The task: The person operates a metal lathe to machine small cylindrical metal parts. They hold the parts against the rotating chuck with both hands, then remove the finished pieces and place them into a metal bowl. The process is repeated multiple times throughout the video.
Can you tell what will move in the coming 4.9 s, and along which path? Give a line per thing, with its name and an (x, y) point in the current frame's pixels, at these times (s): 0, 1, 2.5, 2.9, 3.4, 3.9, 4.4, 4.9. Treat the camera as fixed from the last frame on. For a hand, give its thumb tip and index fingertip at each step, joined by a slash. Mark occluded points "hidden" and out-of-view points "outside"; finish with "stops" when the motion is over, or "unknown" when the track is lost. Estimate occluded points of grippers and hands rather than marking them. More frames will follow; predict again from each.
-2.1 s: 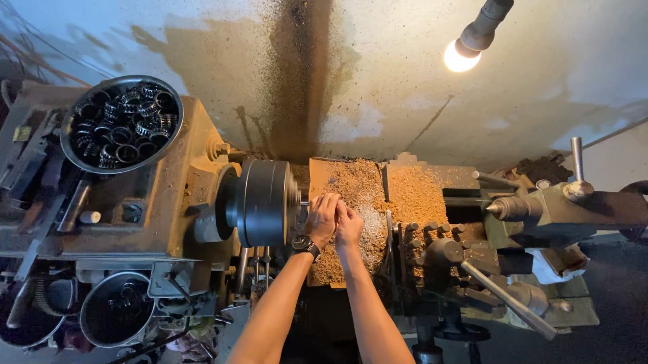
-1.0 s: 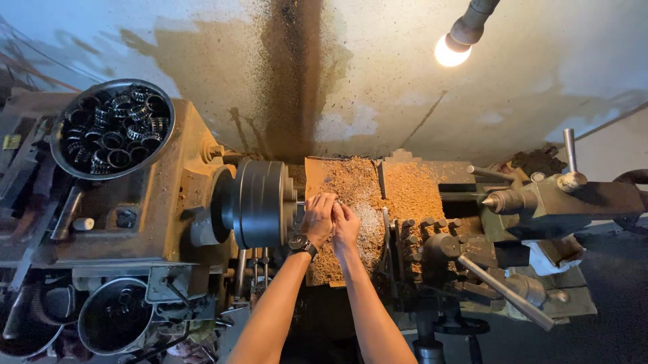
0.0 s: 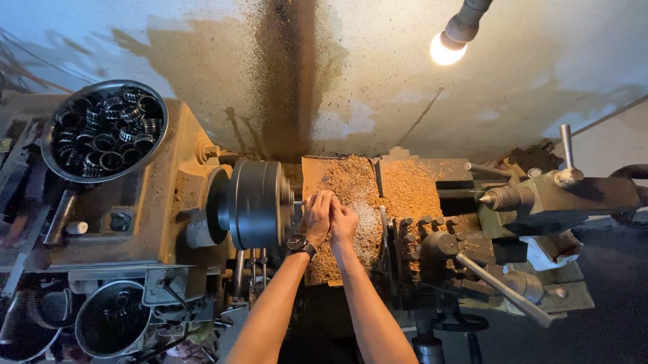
left hand: (330, 204)/(332, 193) (334, 265)/(339, 260) (336, 241)/(332, 222) (331, 206)/(332, 196) stops
right hand: (335, 198)/(329, 206) (350, 261)/(360, 242) (352, 230)/(348, 223) (333, 205)/(327, 205) (334, 205)/(329, 206) stops

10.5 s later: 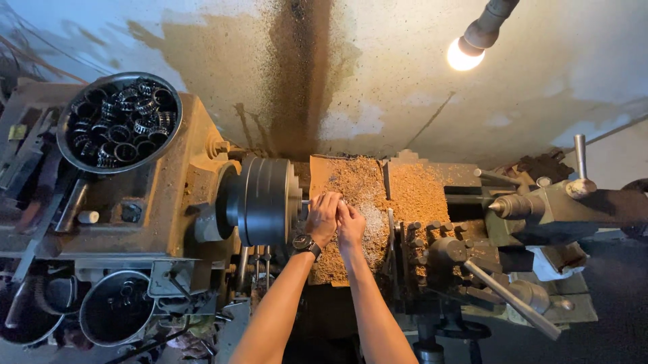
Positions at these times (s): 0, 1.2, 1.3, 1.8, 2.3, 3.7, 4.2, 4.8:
small slotted metal ring: hidden hidden hidden (372, 219) (371, 259) hidden hidden hidden
left hand: (339, 204)/(340, 193) (340, 204)/(341, 195) (340, 205)/(342, 195) (347, 244)/(347, 233) (359, 265)/(361, 257) outside (99, 110)/(98, 110) (175, 238)/(172, 199)
right hand: (343, 201)/(337, 202) (344, 201)/(338, 201) (344, 200)/(337, 203) (366, 224)/(371, 214) (366, 265)/(379, 249) (363, 258)/(358, 255) unknown

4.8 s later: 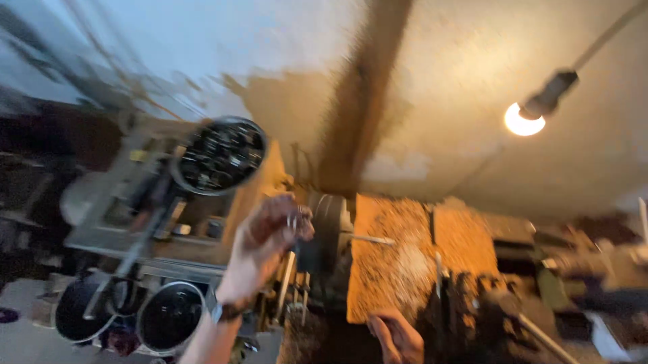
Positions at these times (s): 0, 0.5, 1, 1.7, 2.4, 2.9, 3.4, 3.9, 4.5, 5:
small slotted metal ring: (298, 220) (389, 293) (393, 240) hidden hidden hidden hidden hidden hidden hidden
left hand: (290, 229)/(290, 198) (384, 302)/(378, 269) (396, 252)/(391, 225) (392, 235)/(393, 225) stops
right hand: (379, 321)/(376, 316) (396, 303)/(389, 286) (400, 243)/(397, 239) (393, 236)/(386, 235) stops

